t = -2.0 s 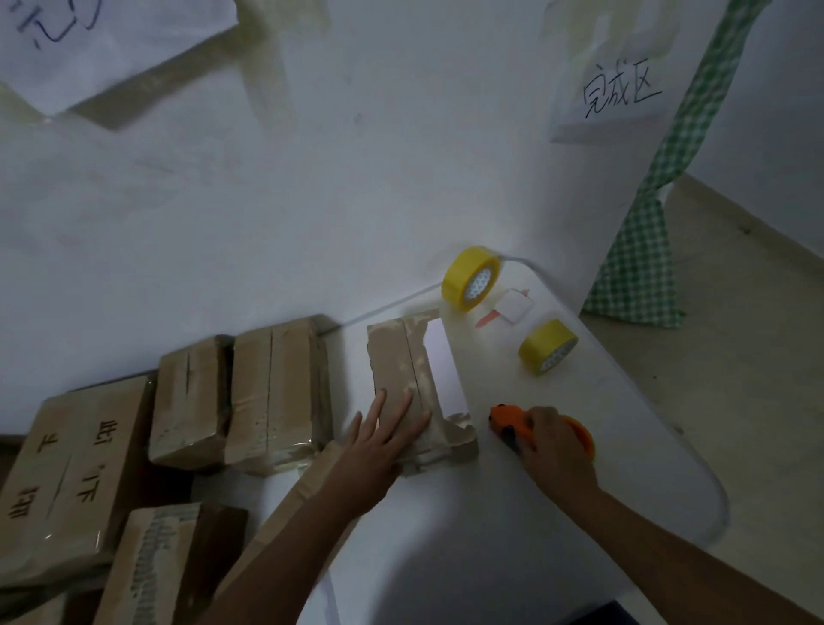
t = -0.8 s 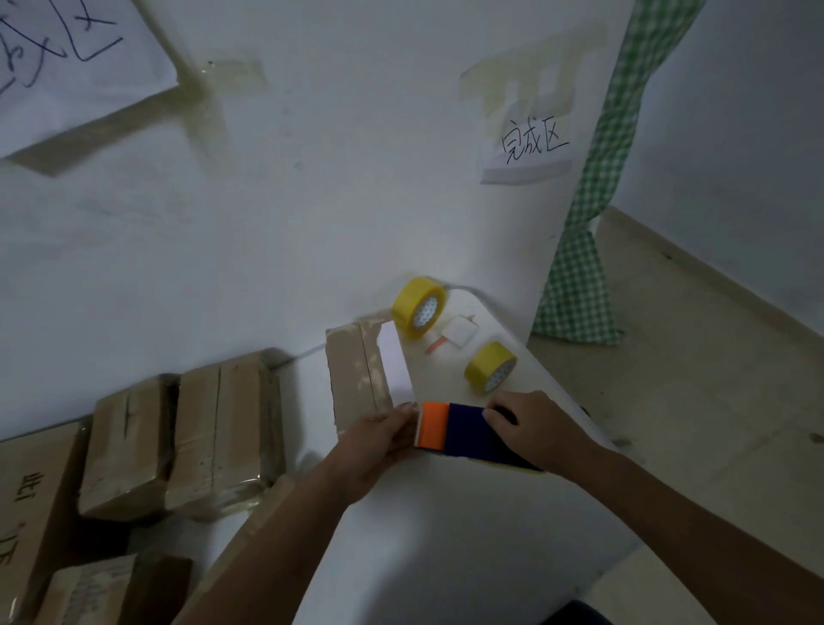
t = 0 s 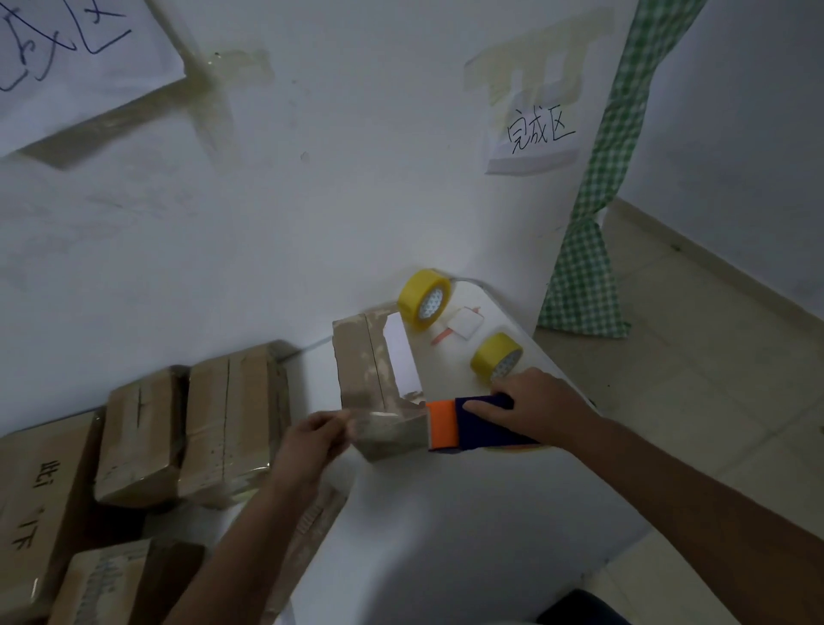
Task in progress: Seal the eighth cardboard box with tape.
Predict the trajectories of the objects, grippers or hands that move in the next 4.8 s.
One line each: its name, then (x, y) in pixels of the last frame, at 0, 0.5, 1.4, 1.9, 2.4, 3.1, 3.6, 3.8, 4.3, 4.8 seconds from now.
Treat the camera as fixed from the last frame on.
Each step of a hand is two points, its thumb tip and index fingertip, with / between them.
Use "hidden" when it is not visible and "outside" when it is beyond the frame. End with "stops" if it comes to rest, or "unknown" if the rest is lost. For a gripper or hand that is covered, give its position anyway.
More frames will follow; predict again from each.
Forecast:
small cardboard box with white label: (380, 381) (380, 381) (380, 381) (380, 381) (366, 366) (372, 374) (375, 370) (376, 369) (363, 385) (364, 384)
orange and navy tape dispenser: (483, 423) (478, 403) (502, 388) (500, 395) (480, 423) (483, 426) (493, 424) (496, 424) (491, 412) (506, 412)
left hand: (347, 420)/(356, 419) (320, 422)/(326, 427) (320, 430)/(322, 441) (354, 425)/(328, 436) (332, 414)/(307, 420) (307, 403)/(290, 394) (401, 407)/(408, 376) (401, 407)/(408, 375) (410, 411)/(417, 409) (412, 413)/(420, 410)
right hand: (466, 401)/(506, 410) (456, 385)/(499, 388) (478, 370)/(517, 367) (474, 378)/(513, 378) (460, 404)/(502, 411) (463, 405)/(505, 414) (480, 407)/(516, 407) (481, 405)/(519, 407) (480, 398)/(505, 394) (498, 393)/(517, 397)

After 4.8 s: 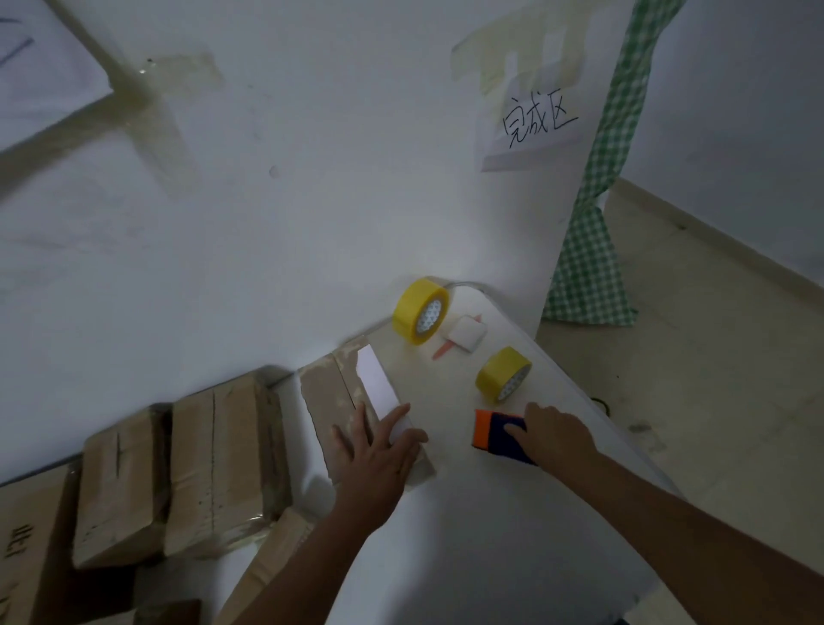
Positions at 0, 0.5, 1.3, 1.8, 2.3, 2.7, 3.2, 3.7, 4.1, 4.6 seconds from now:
small cardboard box with white label: (362, 412) (361, 416) (363, 415) (363, 411) (359, 414) (362, 413) (376, 416) (378, 417) (401, 422) (402, 422)
left hand: (415, 451)/(423, 443) (414, 442)/(421, 419) (416, 474)/(404, 424) (419, 468)/(406, 422) (416, 469)/(405, 422) (416, 474)/(403, 422) (422, 504)/(419, 434) (296, 495)/(313, 493) (326, 514)/(340, 519) (347, 503)/(351, 510)
right hand: (508, 418)/(530, 420) (443, 431)/(442, 443) (449, 435)/(450, 444) (424, 424)/(427, 438) (429, 451)/(421, 431) (440, 457)/(417, 430) (430, 515)/(441, 474) (363, 504)/(363, 450) (394, 509)/(378, 460) (392, 510)/(378, 461)

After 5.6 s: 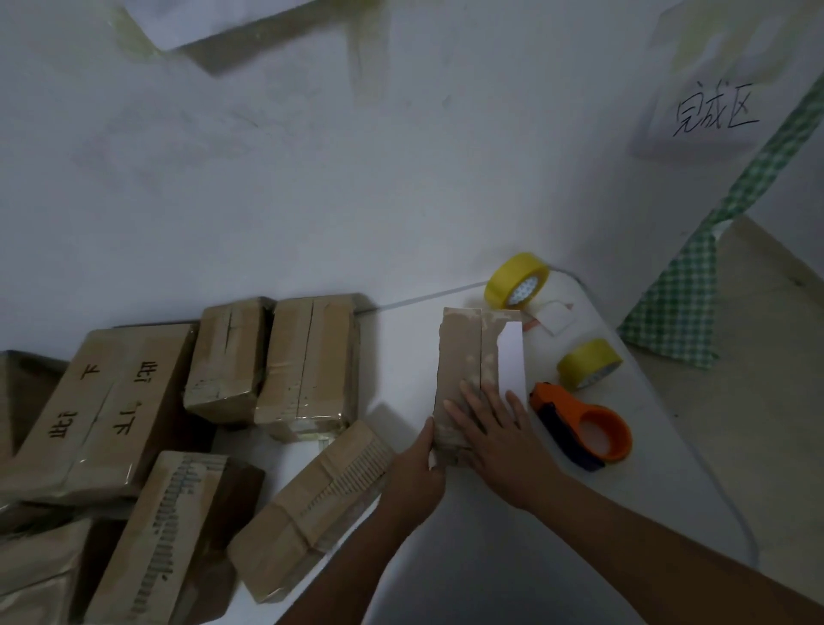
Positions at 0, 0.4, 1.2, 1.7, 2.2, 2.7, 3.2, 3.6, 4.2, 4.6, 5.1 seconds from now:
small cardboard box with white label: (480, 381) (482, 380) (479, 362) (447, 364) (449, 372) (455, 376) (466, 355) stops
orange and navy tape dispenser: (579, 425) (579, 425) (579, 425) (579, 425) (579, 425) (580, 419) (575, 422) (566, 403) (563, 407) (542, 404) (574, 393)
left hand: (441, 458)/(434, 412) (443, 443)/(440, 387) (490, 407)/(480, 361) (467, 396)/(450, 358) (481, 445)/(460, 388) (425, 450)/(462, 402) (446, 456)/(461, 402) (465, 403)/(472, 369) (502, 380)/(515, 392) (480, 388)/(490, 397) (393, 385)/(399, 395)
right hand: (467, 449)/(457, 404) (464, 446)/(458, 406) (540, 391)/(537, 377) (511, 387)/(508, 375) (513, 383)/(515, 369) (566, 437)/(579, 430) (543, 383)/(570, 364) (584, 384)/(594, 413) (574, 377)/(586, 402) (542, 380)/(579, 402) (562, 368)/(607, 387)

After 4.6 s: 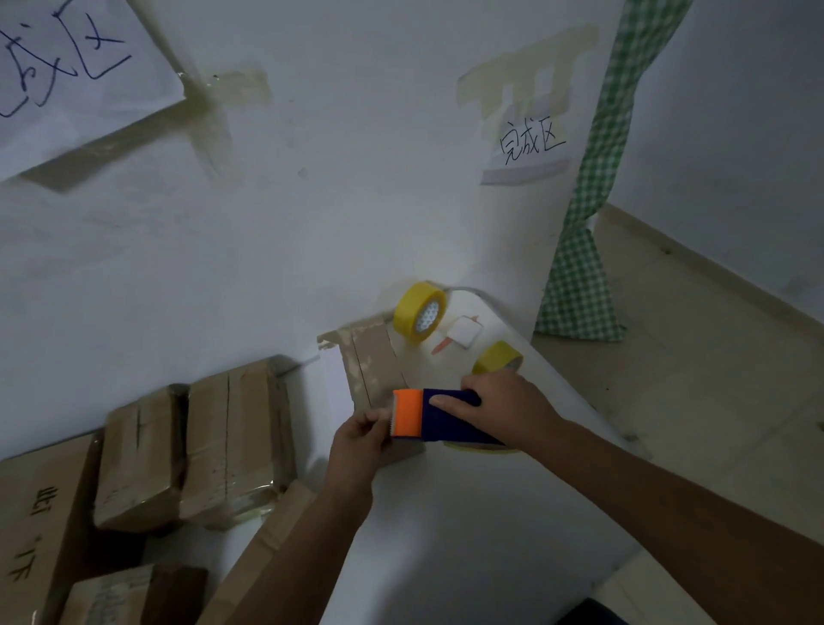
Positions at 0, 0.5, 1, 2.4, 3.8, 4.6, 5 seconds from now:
orange and navy tape dispenser: (451, 416) (477, 397) (468, 394) (442, 439) (480, 427) (471, 428) (483, 421)
left hand: (388, 418)/(399, 424) (313, 438)/(320, 445) (318, 452)/(325, 459) (275, 432)/(277, 453) (394, 424)/(404, 414) stops
right hand: (435, 395)/(476, 405) (455, 379)/(499, 385) (442, 382)/(484, 378) (424, 420)/(465, 432) (466, 414)/(492, 405) (448, 407)/(480, 408) (486, 426)/(498, 422)

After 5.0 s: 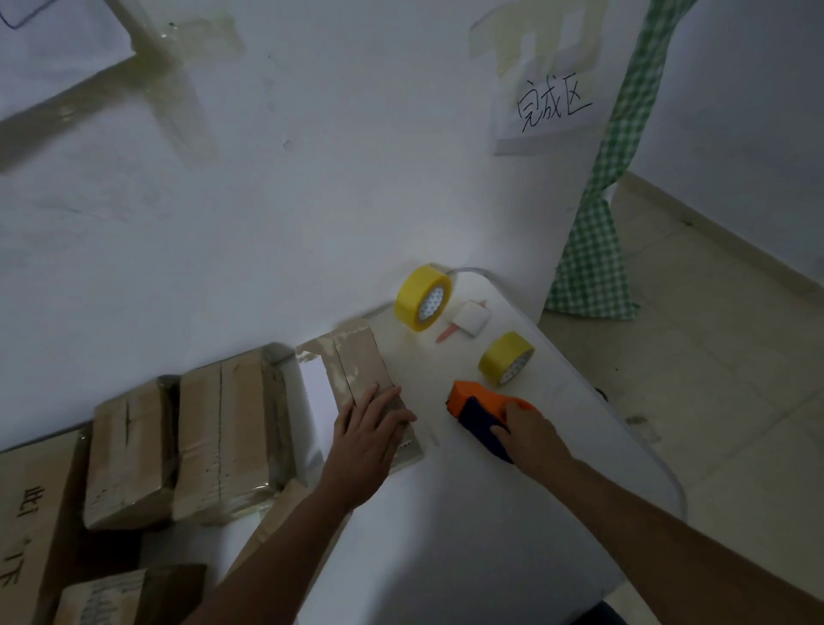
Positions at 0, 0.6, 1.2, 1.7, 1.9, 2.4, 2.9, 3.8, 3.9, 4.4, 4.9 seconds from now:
left hand: (395, 428)/(407, 418) (381, 429)/(385, 399) (407, 469)/(391, 404) (400, 457)/(390, 402) (399, 455)/(389, 403) (398, 455)/(388, 403) (395, 458)/(393, 405) (295, 483)/(326, 480) (305, 484)/(322, 484) (318, 483)/(326, 482) (320, 470)/(325, 479)
right hand: (494, 424)/(506, 420) (437, 421)/(433, 429) (434, 417)/(432, 424) (420, 411)/(422, 418) (411, 412)/(411, 420) (442, 436)/(422, 429) (413, 444)/(415, 426) (336, 470)/(340, 423) (338, 476)/(341, 422) (344, 481)/(341, 419) (346, 479)/(338, 419)

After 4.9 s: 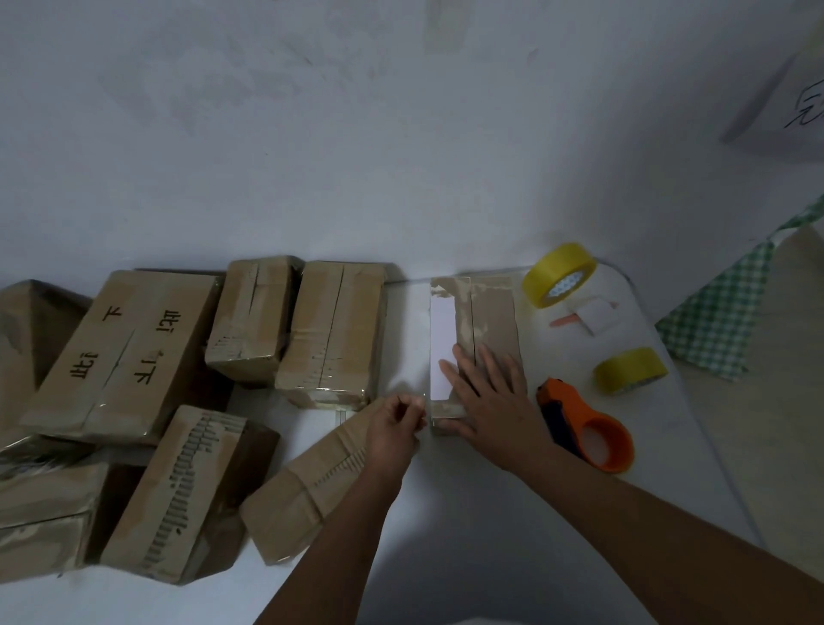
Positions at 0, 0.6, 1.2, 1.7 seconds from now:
left hand: (422, 401)/(423, 411) (414, 393)/(418, 395) (435, 421)/(428, 390) (440, 375)/(444, 332)
right hand: (443, 420)/(450, 361) (443, 420)/(450, 364) (441, 423)/(450, 362) (499, 350)/(510, 319)

